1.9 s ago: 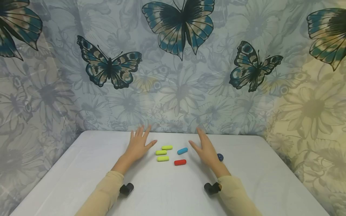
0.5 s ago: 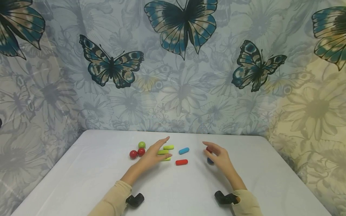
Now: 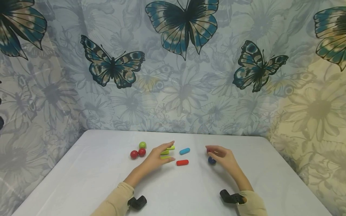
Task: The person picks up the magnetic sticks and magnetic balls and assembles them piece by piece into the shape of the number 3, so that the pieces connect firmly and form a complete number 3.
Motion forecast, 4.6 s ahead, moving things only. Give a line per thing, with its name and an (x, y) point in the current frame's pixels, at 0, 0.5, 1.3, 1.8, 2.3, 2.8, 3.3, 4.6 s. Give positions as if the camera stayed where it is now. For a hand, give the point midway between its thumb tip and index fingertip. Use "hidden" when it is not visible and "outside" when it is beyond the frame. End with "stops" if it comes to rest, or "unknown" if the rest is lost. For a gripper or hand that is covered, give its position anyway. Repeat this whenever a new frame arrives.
dark blue magnetic ball: (212, 160) (212, 160) (212, 160) (210, 161) (208, 161) (207, 161) (206, 160) (199, 161)
left hand: (179, 151) (181, 155) (185, 160) (185, 162) (185, 163) stops
right hand: (213, 151) (215, 153) (213, 156) (213, 160) (212, 160) (210, 160) (210, 160) (202, 161)

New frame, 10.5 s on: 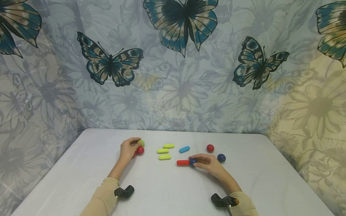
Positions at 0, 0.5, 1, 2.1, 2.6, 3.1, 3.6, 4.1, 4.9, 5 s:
green magnetic ball: (141, 143) (142, 140) (149, 141) (167, 157) (170, 160) (171, 163) stops
left hand: (145, 142) (147, 139) (154, 139) (173, 155) (176, 159) (177, 161) (178, 161) (177, 161) (180, 160) (182, 159)

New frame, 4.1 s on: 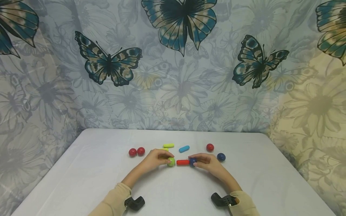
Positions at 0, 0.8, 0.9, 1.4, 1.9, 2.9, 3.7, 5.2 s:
left hand: (176, 160) (180, 159) (181, 159) (186, 160) stops
right hand: (196, 161) (196, 161) (196, 161) (196, 161) (196, 161) (196, 159) (196, 152) (187, 149)

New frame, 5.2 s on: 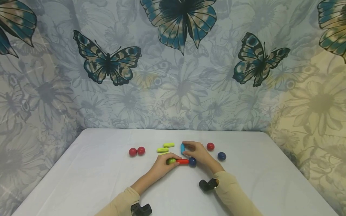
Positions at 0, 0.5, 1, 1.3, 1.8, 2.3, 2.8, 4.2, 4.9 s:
light blue magnetic stick: (183, 149) (184, 149) (187, 150) (189, 151) (191, 151) (191, 151) (191, 152) stops
right hand: (187, 148) (188, 148) (193, 149) (195, 149) (197, 150) (197, 150) (197, 151) (198, 148) (189, 145)

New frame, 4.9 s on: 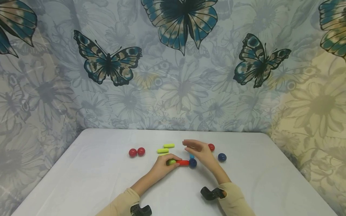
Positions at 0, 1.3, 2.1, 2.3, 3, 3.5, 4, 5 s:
yellow-green magnetic stick: hidden (164, 154) (164, 154) (164, 154) (163, 154) (166, 152) (173, 144) (186, 142)
right hand: (189, 145) (175, 152) (173, 153) (173, 154) (172, 153) (173, 151) (181, 144) (194, 143)

